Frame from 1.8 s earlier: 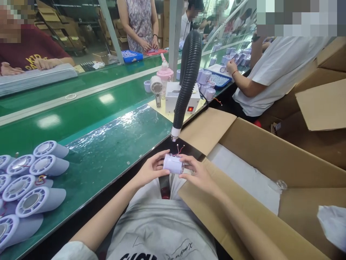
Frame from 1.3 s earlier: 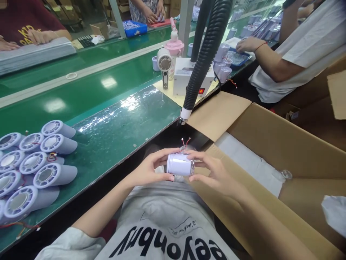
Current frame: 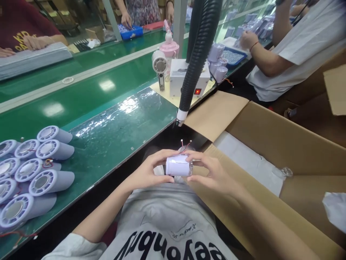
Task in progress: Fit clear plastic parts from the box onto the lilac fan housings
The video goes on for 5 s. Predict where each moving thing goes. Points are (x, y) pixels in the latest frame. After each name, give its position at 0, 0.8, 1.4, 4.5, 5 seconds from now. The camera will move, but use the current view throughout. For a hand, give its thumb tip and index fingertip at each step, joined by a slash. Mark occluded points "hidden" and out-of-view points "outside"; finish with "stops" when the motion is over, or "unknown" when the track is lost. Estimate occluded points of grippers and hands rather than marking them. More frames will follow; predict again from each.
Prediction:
lilac fan housing: (178, 166) (180, 175) (179, 155) hidden (138, 74)
lilac fan housing: hidden hidden hidden (102, 120) (117, 116)
clear plastic part: (189, 168) (191, 176) (189, 158) hidden hidden
left hand: (173, 182)/(179, 153) (175, 193)/(182, 160) (174, 161)/(176, 140) unknown
right hand: (187, 178)/(185, 162) (191, 170)/(187, 167) (187, 145)/(176, 156) unknown

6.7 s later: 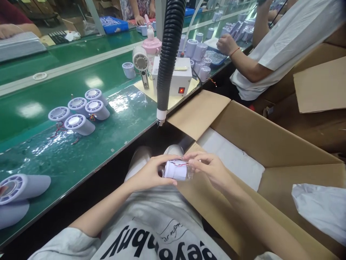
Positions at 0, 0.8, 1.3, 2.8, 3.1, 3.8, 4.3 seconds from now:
lilac fan housing: (176, 170) (176, 171) (178, 175) (178, 178) (172, 160) (158, 141) (168, 165)
clear plastic part: (188, 170) (186, 174) (189, 176) (190, 179) (183, 163) (167, 143) (179, 165)
left hand: (178, 186)/(182, 158) (174, 180)/(178, 156) (173, 194)/(181, 159) (172, 199)/(180, 164) (167, 174)/(170, 143) (154, 148)/(155, 129) (163, 178)/(168, 152)
right hand: (188, 161)/(191, 169) (184, 184)/(179, 167) (186, 187)/(184, 165) (187, 162)/(176, 184) (181, 150)/(169, 164) (167, 133)/(157, 143) (178, 149)/(168, 173)

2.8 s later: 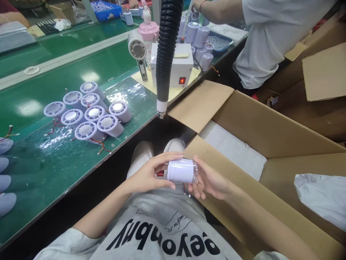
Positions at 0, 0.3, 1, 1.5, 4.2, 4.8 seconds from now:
lilac fan housing: (181, 171) (175, 152) (160, 131) (170, 157) (121, 53) (121, 53)
lilac fan housing: hidden hidden hidden hidden (131, 111) (174, 159)
clear plastic part: (194, 172) (185, 156) (168, 136) (182, 158) hidden hidden
clear plastic part: hidden hidden hidden hidden (223, 148) (186, 159)
left hand: (176, 191)/(183, 157) (170, 167)/(172, 136) (156, 141)/(156, 122) (166, 171)/(170, 145) (128, 105)/(137, 110) (181, 167)/(178, 153)
right hand: (190, 155)/(179, 177) (184, 144)/(172, 158) (168, 127)/(158, 137) (180, 142)/(170, 166) (227, 138)/(214, 143) (184, 163)/(183, 167)

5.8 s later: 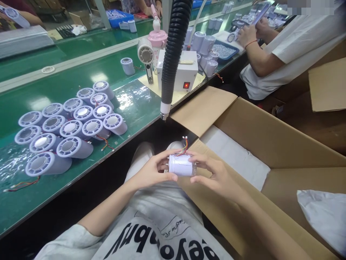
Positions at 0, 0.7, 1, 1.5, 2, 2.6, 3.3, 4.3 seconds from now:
lilac fan housing: (181, 165) (179, 160) (167, 132) (161, 130) (164, 148) (170, 164) (171, 168) (173, 172)
clear plastic part: (192, 167) (189, 163) (174, 137) (168, 135) (174, 149) (183, 164) (184, 169) (184, 173)
left hand: (178, 180)/(182, 151) (175, 173)/(177, 144) (165, 131)/(164, 121) (159, 131)/(158, 119) (160, 161)/(164, 136) (165, 181)/(173, 148) (165, 189)/(173, 154) (167, 191)/(175, 155)
right hand: (190, 179)/(187, 162) (188, 164)/(185, 154) (175, 136)/(174, 131) (168, 137)/(169, 129) (171, 159)/(172, 144) (181, 167)/(179, 154) (181, 150)/(179, 165) (181, 185)/(175, 159)

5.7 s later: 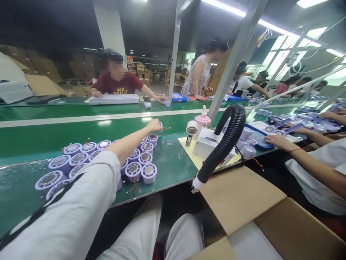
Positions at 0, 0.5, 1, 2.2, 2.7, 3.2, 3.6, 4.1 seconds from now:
lilac fan housing: (159, 126) (180, 150) stops
lilac fan housing: hidden hidden (168, 187) outside outside outside stops

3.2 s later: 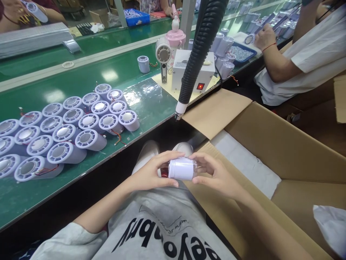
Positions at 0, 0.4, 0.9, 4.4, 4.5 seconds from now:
lilac fan housing: (181, 169) (180, 169) (180, 170) (121, 49) (121, 49)
lilac fan housing: hidden hidden hidden (102, 83) (129, 118)
left hand: (180, 188)/(185, 155) (178, 187)/(184, 154) (177, 188)/(184, 155) (98, 73)/(110, 82) (124, 99)/(138, 113)
right hand: (190, 180)/(188, 160) (190, 167)/(187, 159) (189, 155)/(185, 167) unknown

